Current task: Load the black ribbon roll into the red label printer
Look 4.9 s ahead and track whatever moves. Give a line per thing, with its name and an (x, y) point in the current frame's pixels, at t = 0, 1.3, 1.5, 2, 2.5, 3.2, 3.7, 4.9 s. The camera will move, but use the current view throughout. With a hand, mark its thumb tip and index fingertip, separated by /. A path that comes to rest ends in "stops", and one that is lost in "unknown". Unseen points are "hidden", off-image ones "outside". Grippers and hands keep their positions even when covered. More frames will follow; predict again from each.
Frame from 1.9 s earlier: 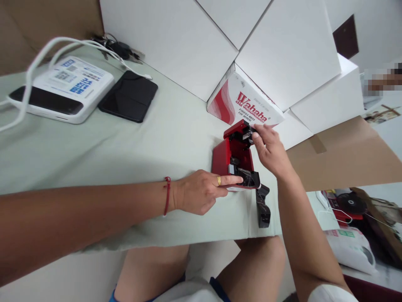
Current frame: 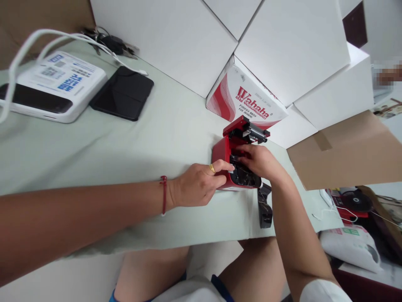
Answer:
black ribbon roll: (240, 163) (241, 207) stops
black ribbon roll: (265, 204) (264, 201) (281, 189) (242, 160) (240, 161) (242, 173) stops
left hand: (213, 182)/(216, 187) (210, 183)/(216, 188) (210, 183)/(216, 189) (210, 183)/(216, 188) (212, 183)/(218, 187) (212, 190)/(216, 196) (210, 178)/(222, 182) (210, 187)/(212, 192)
right hand: (241, 159)/(233, 153) (266, 194)/(261, 189) (285, 191)/(273, 180) (245, 157)/(238, 151) (237, 161)/(230, 153) (258, 126)/(254, 117) (255, 162)/(241, 159) (255, 182)/(244, 183)

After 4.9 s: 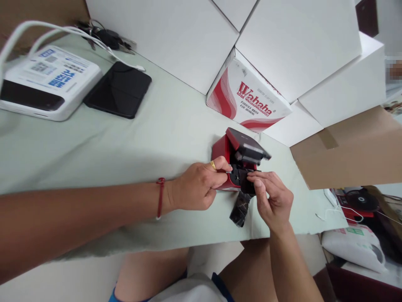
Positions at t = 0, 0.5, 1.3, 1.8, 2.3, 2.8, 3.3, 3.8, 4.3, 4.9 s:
black ribbon roll: (241, 210) (241, 210) (241, 210) (268, 203) (242, 159) (243, 177) (243, 177) (243, 177) (243, 177) (241, 163)
black ribbon roll: (244, 177) (243, 163) (262, 205) (257, 218) stops
left hand: (210, 187)/(212, 193) (210, 185)/(218, 189) (211, 183)/(218, 188) (212, 179)/(218, 187) (215, 190)/(224, 196) (210, 197)/(216, 203) (213, 191)/(222, 196) (211, 180)/(221, 185) (211, 186)/(218, 188) (209, 183)/(216, 186)
right hand: (257, 183)/(245, 183) (238, 161)/(231, 157) (265, 188)/(260, 182) (271, 201)/(259, 194) (241, 157)/(231, 148) (261, 124)/(255, 117) (252, 163)/(241, 159) (253, 161)/(240, 160) (253, 183)/(243, 185) (241, 161)/(232, 153)

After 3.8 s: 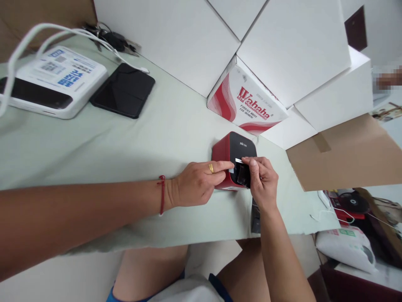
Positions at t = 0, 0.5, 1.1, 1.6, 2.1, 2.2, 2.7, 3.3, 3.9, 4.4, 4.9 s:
black ribbon roll: (242, 174) (242, 174) (240, 164) (251, 205) (237, 211) stops
black ribbon roll: (256, 218) (256, 218) (256, 218) (256, 218) (259, 205) (273, 204) (244, 161) (243, 164) (246, 178) stops
right hand: (251, 162)/(239, 161) (251, 182)/(242, 184) (239, 162)/(230, 154) (265, 197)/(259, 193) (264, 197)/(258, 191) (272, 201)/(266, 195) (248, 159)/(239, 153) (243, 160)/(232, 154) (255, 140)/(245, 141) (256, 144)/(246, 146) (251, 161)/(240, 160)

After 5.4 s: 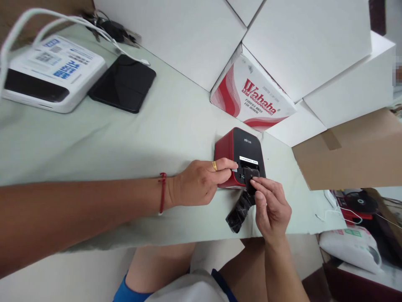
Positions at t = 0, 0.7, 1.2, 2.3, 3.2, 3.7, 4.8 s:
red label printer: (239, 158) (239, 158) (239, 158) (239, 158) (238, 157) (237, 158) (256, 162)
black ribbon roll: (239, 211) (239, 211) (239, 211) (247, 158) (249, 171) stops
black ribbon roll: (251, 177) (247, 162) hidden (263, 207) stops
left hand: (214, 179)/(228, 183) (216, 182)/(220, 188) (216, 180)/(221, 187) (219, 188)/(224, 197) (210, 204)/(221, 209) (213, 201)/(220, 207) (228, 163)/(234, 134)
right hand: (257, 193)/(249, 184) (244, 159)/(234, 154) unknown

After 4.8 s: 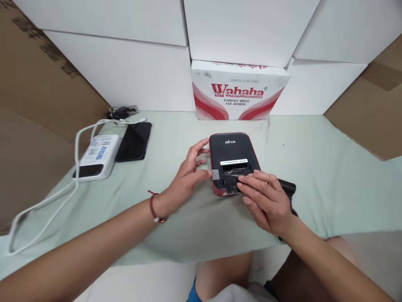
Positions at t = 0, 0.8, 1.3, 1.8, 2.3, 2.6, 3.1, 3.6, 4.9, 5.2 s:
red label printer: (234, 163) (234, 161) (233, 162) (238, 157) (240, 160) (240, 159) (239, 157) (250, 180) (259, 179) (250, 177)
black ribbon roll: (235, 176) (235, 176) (231, 164) (268, 181) (280, 212) stops
black ribbon roll: (288, 191) (288, 191) (288, 191) (288, 191) (282, 195) (315, 191) (272, 153) (346, 162) (242, 179) (239, 181)
left hand: (211, 172)/(210, 142) (222, 171)/(215, 141) (220, 170)/(216, 142) (219, 169)/(217, 143) (215, 169)/(216, 146) (216, 172)/(218, 150) (236, 190)/(234, 172) (241, 218)/(238, 197) (238, 239)/(241, 209) (233, 232)/(245, 221)
right hand: (246, 198)/(234, 184) (255, 184)/(242, 183) (237, 160)/(233, 159) (269, 174)/(266, 171) (290, 196)/(281, 189) (318, 194)/(293, 182) (270, 157)/(265, 145) (341, 173)/(310, 159) (242, 176)/(232, 172) (240, 178)/(232, 175)

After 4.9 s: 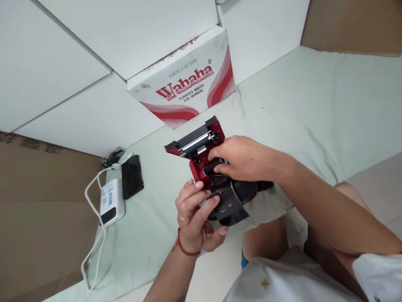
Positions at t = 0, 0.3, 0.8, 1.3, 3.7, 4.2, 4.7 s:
red label printer: (207, 169) (206, 169) (208, 171) (211, 176) (216, 169) stops
black ribbon roll: (265, 185) (265, 185) (265, 185) (265, 185) (265, 185) (245, 188) (206, 192)
black ribbon roll: (215, 169) (216, 172) (293, 173) stops
left hand: (224, 229)/(219, 199) (227, 221)/(229, 208) (219, 223)/(233, 214) (199, 238)/(190, 209) (206, 196)/(183, 156) stops
right hand: (217, 165)/(210, 166) (219, 168)/(213, 168) (209, 130)/(203, 138) (204, 142)/(207, 156) (258, 141)/(252, 135) unknown

